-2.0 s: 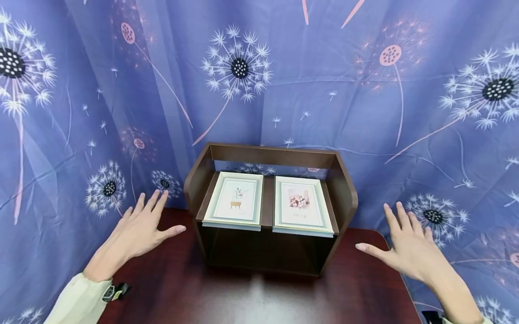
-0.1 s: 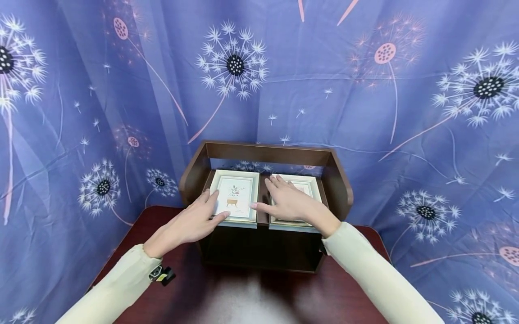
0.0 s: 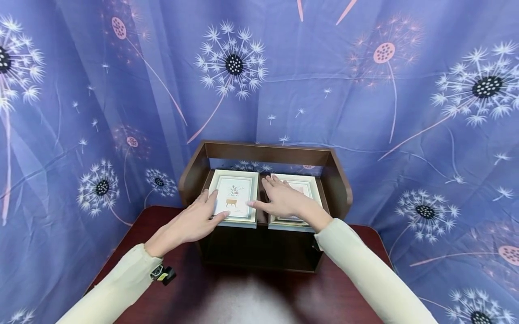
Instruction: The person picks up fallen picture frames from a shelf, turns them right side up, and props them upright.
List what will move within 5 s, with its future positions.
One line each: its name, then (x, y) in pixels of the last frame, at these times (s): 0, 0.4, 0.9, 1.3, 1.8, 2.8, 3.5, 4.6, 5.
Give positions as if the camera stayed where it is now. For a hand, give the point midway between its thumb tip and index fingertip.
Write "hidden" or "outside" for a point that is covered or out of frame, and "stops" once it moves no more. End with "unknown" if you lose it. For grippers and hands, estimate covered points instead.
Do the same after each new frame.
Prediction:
picture frame with potted plant print: (232, 197) (232, 197) (232, 197) (232, 196) (232, 195) (237, 179) stops
left hand: (223, 200) (221, 200) (215, 199) (212, 199) (212, 203) (214, 186) (213, 183) (213, 186) (215, 182)
right hand: (260, 190) (255, 186) (254, 189) (254, 189) (257, 184) (264, 162) (265, 161) (265, 174) (265, 178)

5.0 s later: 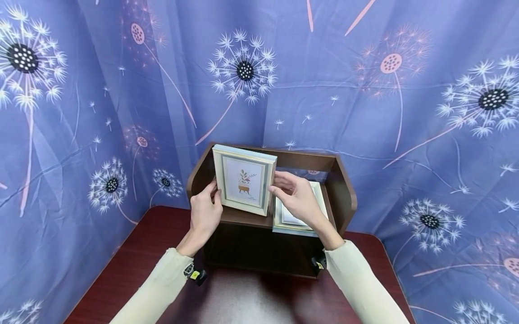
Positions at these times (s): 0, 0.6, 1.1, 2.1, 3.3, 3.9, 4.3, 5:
left hand: (222, 184) (231, 178) (232, 174) (245, 171) (238, 156) (247, 170) (247, 170) (264, 170)
right hand: (272, 180) (271, 187) (256, 191) (249, 193) (246, 193) (245, 191) (254, 185) (259, 188)

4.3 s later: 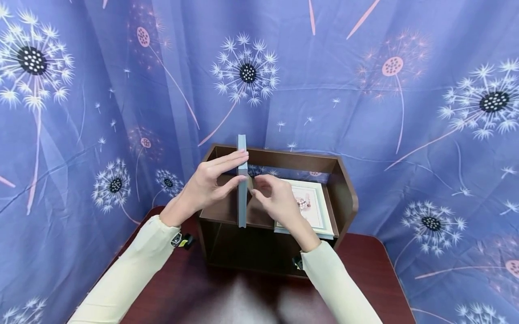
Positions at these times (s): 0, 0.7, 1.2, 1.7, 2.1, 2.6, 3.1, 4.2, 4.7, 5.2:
picture frame with potted plant print: (242, 181) (252, 181) stops
left hand: (249, 170) (266, 170) (275, 171) (280, 172) (279, 170) (254, 157) (249, 166) (251, 172) (244, 174) (237, 178)
right hand: (256, 185) (261, 188) (270, 194) (271, 195) (272, 191) (282, 182) (283, 174) (276, 175) (282, 172) (288, 165)

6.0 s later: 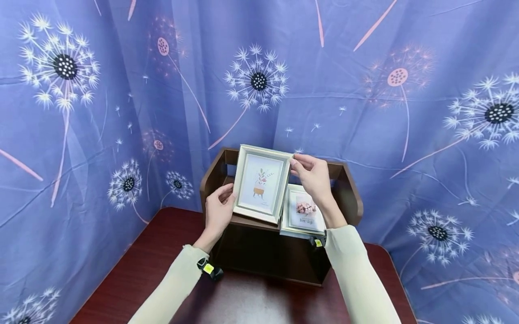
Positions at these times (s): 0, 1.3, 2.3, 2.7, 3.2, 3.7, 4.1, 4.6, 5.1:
left hand: (237, 189) (229, 190) (234, 197) (275, 202) (297, 208) (296, 218) (293, 221) (293, 223) (294, 228)
right hand: (294, 158) (285, 155) (299, 161) (316, 168) (323, 182) (324, 191) (327, 201) stops

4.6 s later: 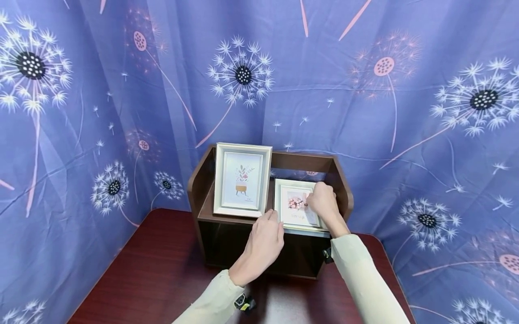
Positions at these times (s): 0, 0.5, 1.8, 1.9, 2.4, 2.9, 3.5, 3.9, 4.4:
picture frame with pink flower print: (300, 206) (299, 206) (302, 191) (302, 190) (306, 186) (308, 190) (310, 190) (314, 189) (316, 190)
left hand: (283, 219) (285, 225) (279, 213) (279, 213) (279, 208) (279, 207) (280, 203) (287, 199) (292, 192)
right hand: (318, 198) (317, 198) (330, 163) (330, 163) (337, 161) (345, 171) (347, 176) (352, 179) (351, 185)

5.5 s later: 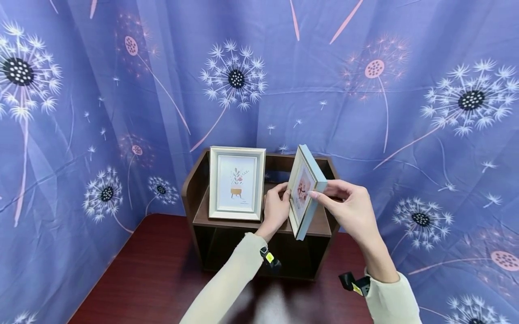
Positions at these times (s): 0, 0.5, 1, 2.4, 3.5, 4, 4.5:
left hand: (293, 186) (293, 185) (292, 183) (312, 174) (315, 175) (318, 175) (327, 176)
right hand: (315, 190) (308, 188) (307, 189) (307, 190) (305, 203) (309, 205) (320, 208)

